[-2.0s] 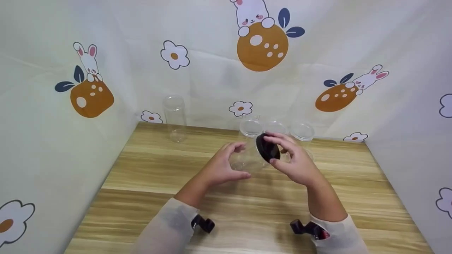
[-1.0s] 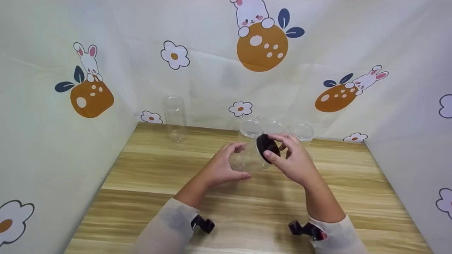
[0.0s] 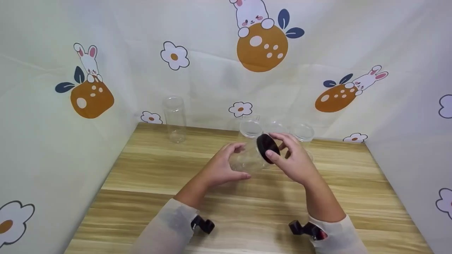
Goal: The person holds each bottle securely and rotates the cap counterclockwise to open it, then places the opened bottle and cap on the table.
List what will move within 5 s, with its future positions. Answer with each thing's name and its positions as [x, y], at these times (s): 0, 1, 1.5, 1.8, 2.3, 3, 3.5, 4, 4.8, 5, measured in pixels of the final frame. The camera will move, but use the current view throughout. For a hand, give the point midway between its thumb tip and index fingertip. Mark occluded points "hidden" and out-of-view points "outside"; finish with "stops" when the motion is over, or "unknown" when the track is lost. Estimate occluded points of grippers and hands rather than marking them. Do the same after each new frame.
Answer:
black lid with white lining: [268, 149] [268, 149] [268, 150] [267, 149] [267, 150] [267, 149] [267, 148] [268, 150] [273, 144] [277, 142]
right hand: [264, 146] [264, 151] [264, 147] [263, 151] [263, 150] [264, 148] [265, 149] [264, 146] [267, 145] [273, 142]

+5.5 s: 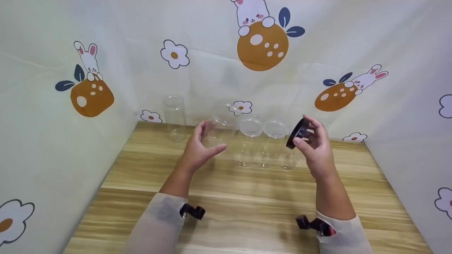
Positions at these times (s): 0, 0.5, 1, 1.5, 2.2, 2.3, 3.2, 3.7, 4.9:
clear plastic jar: [220, 128] [208, 125] [208, 125] [207, 124] stops
black lid with white lining: [297, 133] [326, 129] [337, 138] [331, 152] [326, 156] stops
left hand: [214, 135] [205, 130] [205, 130] [202, 131] [198, 132] [197, 132] [197, 135] [222, 138] [242, 150]
right hand: [297, 131] [326, 128] [337, 136] [329, 152] [326, 159] [325, 160] [331, 143] [328, 131] [313, 125]

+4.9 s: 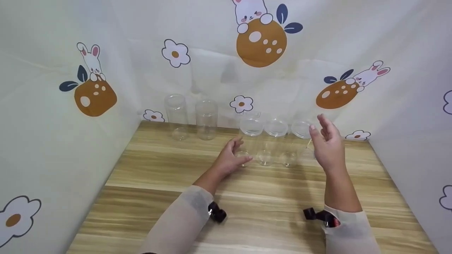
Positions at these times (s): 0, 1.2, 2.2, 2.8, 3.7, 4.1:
clear plastic jar: [248, 144] [239, 138] [243, 144] stops
clear plastic lid: [251, 126] [248, 125] [259, 135] stops
left hand: [243, 148] [232, 145] [237, 150] stops
right hand: [314, 122] [264, 130] [254, 136] [257, 133] [256, 136] [259, 138]

